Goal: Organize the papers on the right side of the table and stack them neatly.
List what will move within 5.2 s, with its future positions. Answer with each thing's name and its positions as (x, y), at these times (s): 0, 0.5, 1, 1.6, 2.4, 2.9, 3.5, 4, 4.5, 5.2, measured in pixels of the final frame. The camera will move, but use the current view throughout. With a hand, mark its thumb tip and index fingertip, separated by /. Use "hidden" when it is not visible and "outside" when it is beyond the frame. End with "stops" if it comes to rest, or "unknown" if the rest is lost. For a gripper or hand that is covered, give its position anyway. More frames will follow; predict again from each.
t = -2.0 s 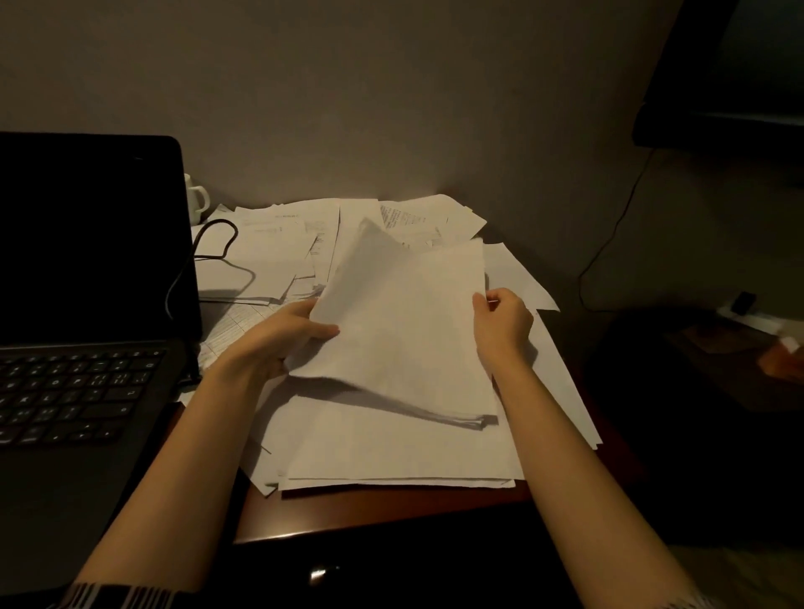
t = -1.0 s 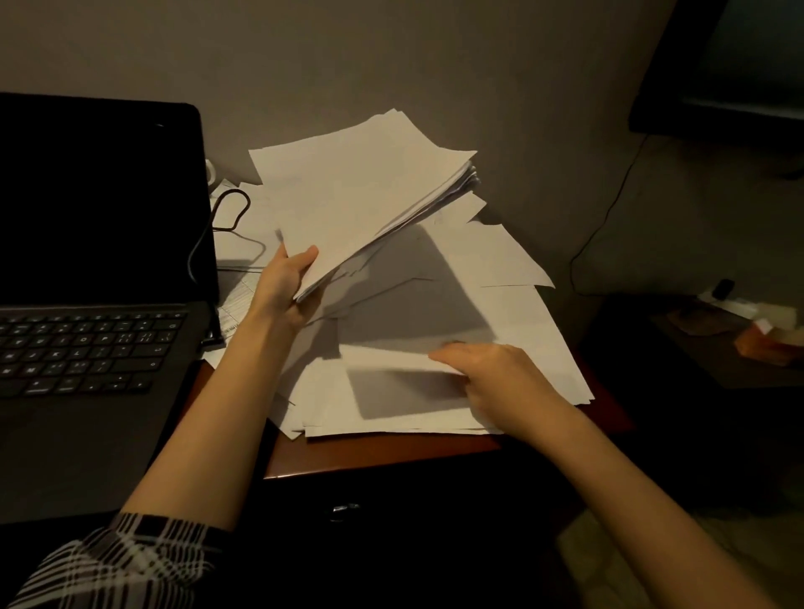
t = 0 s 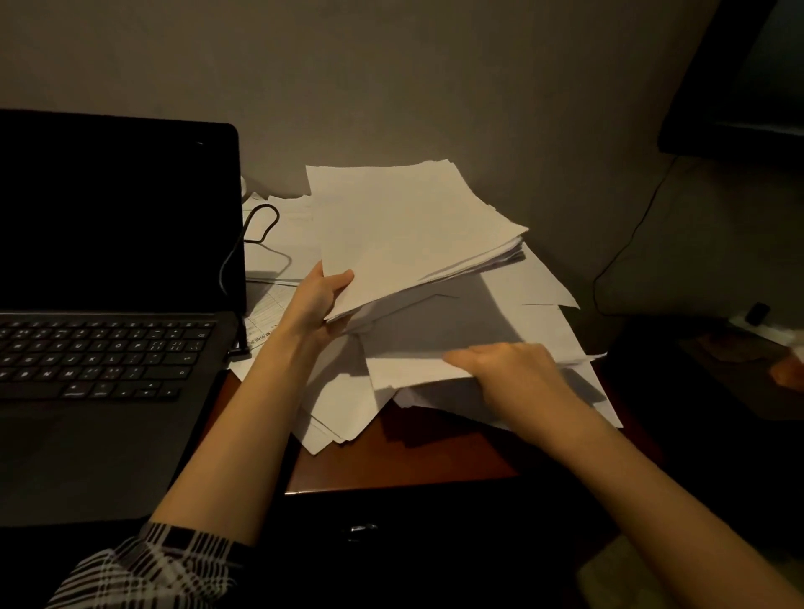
stack of blank white papers: (404, 230) (366, 237) (398, 287) (411, 273) (451, 187) (464, 177) (456, 186) (452, 173) (442, 190) (302, 199)
batch of blank white sheets: (446, 337) (491, 209) (502, 182) hidden hidden hidden hidden hidden hidden hidden
left hand: (350, 276)/(351, 257) (357, 303)/(356, 277) (347, 309)/(353, 293) (323, 247)/(361, 267) (383, 250)/(367, 224) (370, 220)/(358, 206) (374, 219)/(375, 205) (390, 220)/(373, 220) (389, 240)/(374, 233) (300, 270)/(294, 264)
right hand: (474, 372)/(438, 352) (600, 145)/(573, 144) (601, 207)/(600, 220) (434, 318)/(402, 283) (502, 233)/(506, 234) (503, 224)/(511, 230) (481, 234)/(494, 237) (501, 231)/(511, 230) (483, 258)/(493, 249) (436, 247)/(432, 245)

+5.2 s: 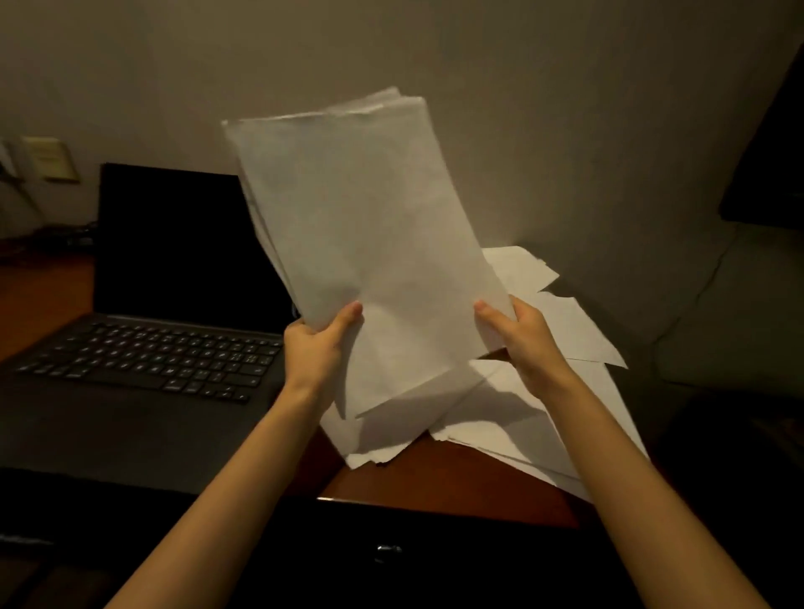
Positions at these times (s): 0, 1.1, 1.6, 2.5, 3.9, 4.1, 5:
stack of blank white papers: (371, 251) (138, 404) stops
stack of printed papers: (389, 427) (389, 427) (389, 427) (411, 369) (378, 401) (376, 394) (450, 302)
left hand: (359, 306)/(355, 300) (217, 418)/(209, 378) (372, 427)/(376, 412) (413, 425)/(416, 384) (411, 380)/(419, 371) (435, 357)/(457, 321) (397, 363)/(385, 338)
right hand: (479, 296)/(475, 293) (302, 368)/(299, 371) (434, 398)/(429, 388) (446, 435)/(449, 413) (437, 401)/(488, 325) (454, 392)/(447, 367) (495, 364)/(503, 344)

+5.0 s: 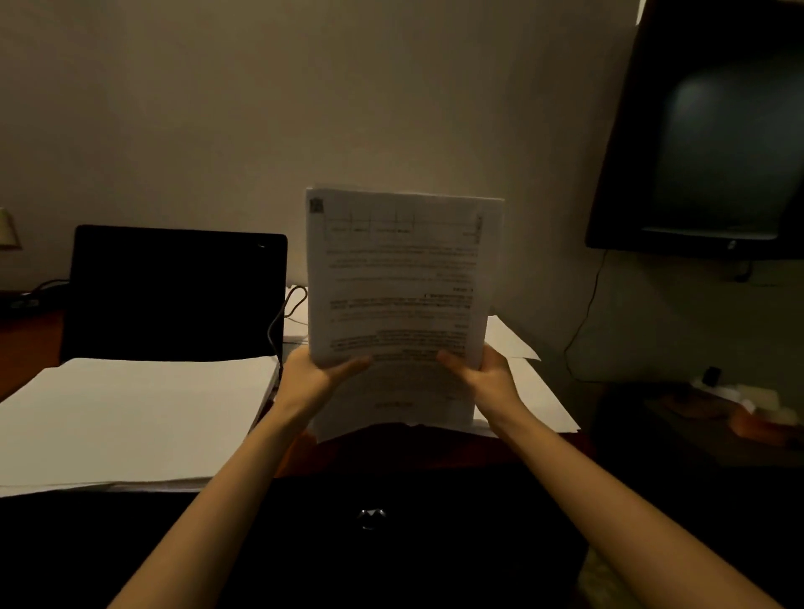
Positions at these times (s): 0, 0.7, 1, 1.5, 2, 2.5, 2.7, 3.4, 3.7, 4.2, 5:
stack of printed papers: (402, 308) (305, 292) (355, 298) (304, 289) (291, 307) (340, 328) (347, 341) (315, 346) (347, 356) (335, 347) (413, 372)
loose white sheets: (534, 399) (534, 399) (478, 411) (464, 400) (492, 321) (465, 303) (447, 252) (418, 357) (418, 363) (439, 362) hidden
left hand: (367, 359)/(355, 341) (322, 358)/(323, 353) (351, 364)/(352, 360) (325, 364)/(325, 362) (309, 375)/(299, 371) (337, 388)/(341, 382) (338, 395)/(346, 385) (327, 366)/(332, 366) (351, 389)/(344, 368) (339, 382)/(334, 367) (354, 366)/(364, 372)
right hand: (439, 349)/(443, 336) (433, 421)/(453, 384) (445, 458)/(459, 408) (479, 422)/(477, 428) (547, 321)/(547, 317) (481, 329)/(476, 337) (463, 278)/(451, 286) (446, 382)/(446, 385) (438, 392)/(442, 390) (509, 382)/(498, 379) (467, 369)/(463, 367)

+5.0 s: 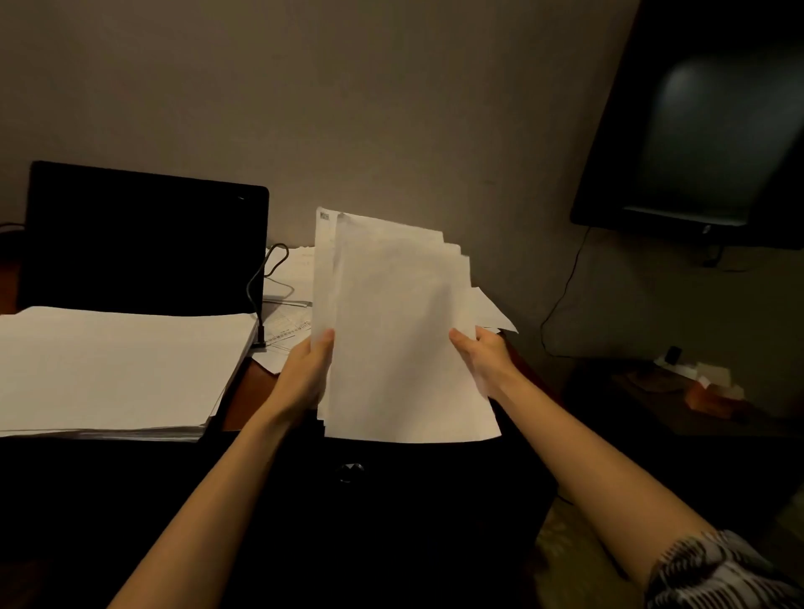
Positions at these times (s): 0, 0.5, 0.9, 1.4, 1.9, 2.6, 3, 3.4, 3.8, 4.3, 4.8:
stack of printed papers: (396, 333) (419, 245) (406, 270) (293, 267) (290, 281) (317, 269) (397, 310) (430, 255) (395, 260) (141, 234) (129, 262)
white sheet with stamp print: hidden hidden hidden (399, 352) (414, 380) (455, 306) (425, 314) (430, 255) (395, 260) (140, 234) (129, 262)
left hand: (337, 323)/(347, 331) (374, 272)/(364, 277) (357, 305)/(351, 310) (279, 324)/(273, 323) (275, 328)/(264, 325) (314, 323)/(312, 320) (347, 322)/(355, 335) (365, 310)/(363, 301) (350, 324)/(350, 331) (193, 291)/(195, 291) (178, 329)/(196, 330)
right hand: (449, 333)/(445, 330) (471, 277)/(486, 265) (460, 307)/(457, 295) (441, 309)/(423, 323) (432, 434)/(421, 373) (512, 276)/(505, 280) (483, 296)/(481, 304) (473, 263)/(481, 257) (442, 307)/(437, 309) (334, 360)/(322, 338) (318, 354)/(306, 333)

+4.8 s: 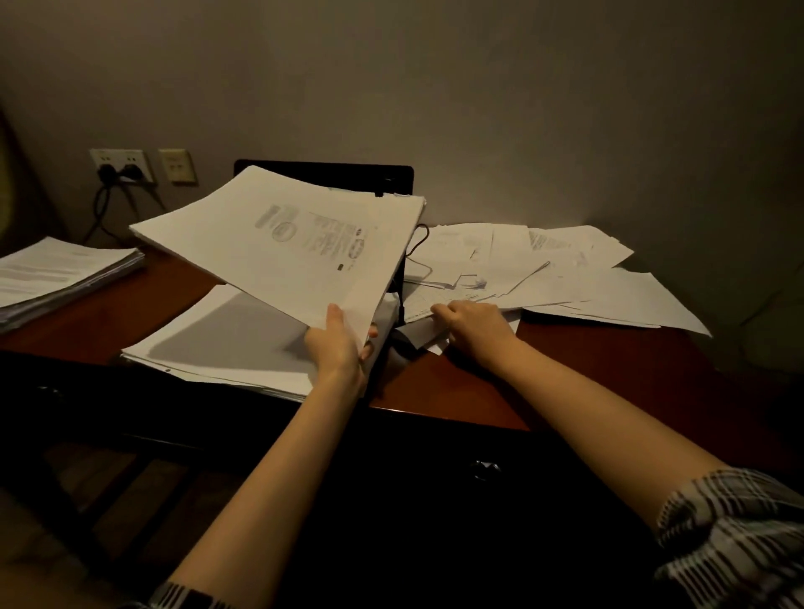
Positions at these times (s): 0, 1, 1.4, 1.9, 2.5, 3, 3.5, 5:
stack of printed papers: (299, 245) (306, 258) (304, 239) (321, 233) (337, 224) (370, 201) (386, 203) (584, 235)
white sheet with stamp print: (299, 245) (306, 258) (304, 239) (321, 233) (337, 224) (370, 201) (386, 203) hidden
printed pages with heading: (484, 299) (489, 295) (491, 292) (495, 308) (533, 364) (536, 336) (563, 255) (582, 236)
left hand: (334, 307)/(348, 308) (360, 305)/(366, 308) (360, 302)/(361, 305) (363, 303)/(359, 303) (373, 304)/(370, 303) (382, 302)/(381, 299) (402, 305)/(401, 303) (539, 266)/(520, 261)
right hand: (455, 339)/(444, 316) (460, 335)/(452, 329) (465, 332)/(459, 331) (470, 333)/(467, 342) (550, 401)/(549, 380) (585, 373)/(570, 373) (633, 272)/(636, 258) (643, 251)/(647, 238)

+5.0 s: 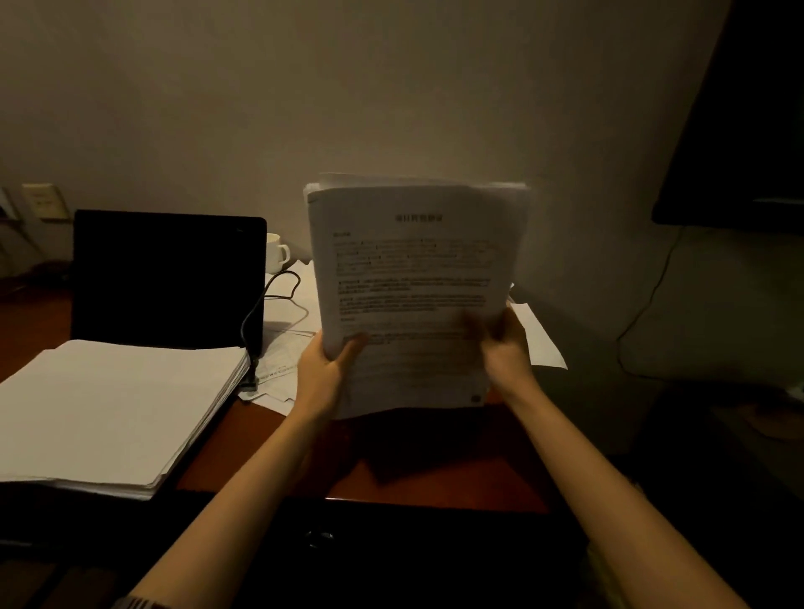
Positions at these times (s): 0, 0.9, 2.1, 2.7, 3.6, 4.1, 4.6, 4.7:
stack of printed papers: (412, 296) (314, 303) (321, 304) (323, 299) (384, 306) (406, 309) (395, 277) (393, 281)
printed pages with heading: (412, 296) (314, 303) (321, 304) (323, 299) (384, 306) hidden hidden hidden
stapled text document: (538, 337) (538, 337) (441, 435) (525, 239) (474, 259) (426, 315) (409, 285) (405, 288)
left hand: (367, 330)/(355, 323) (308, 358)/(306, 354) (316, 357)/(316, 352) (317, 355)/(316, 349) (353, 335)/(363, 335) (351, 325)/(367, 326) (356, 333)/(356, 326) (350, 335)/(352, 331)
right hand: (464, 310)/(474, 294) (458, 354)/(475, 339) (418, 522)/(419, 442) (566, 276)/(561, 290) (475, 264)/(470, 268) (448, 311)/(450, 296) (436, 288)/(445, 276) (428, 297)/(444, 286)

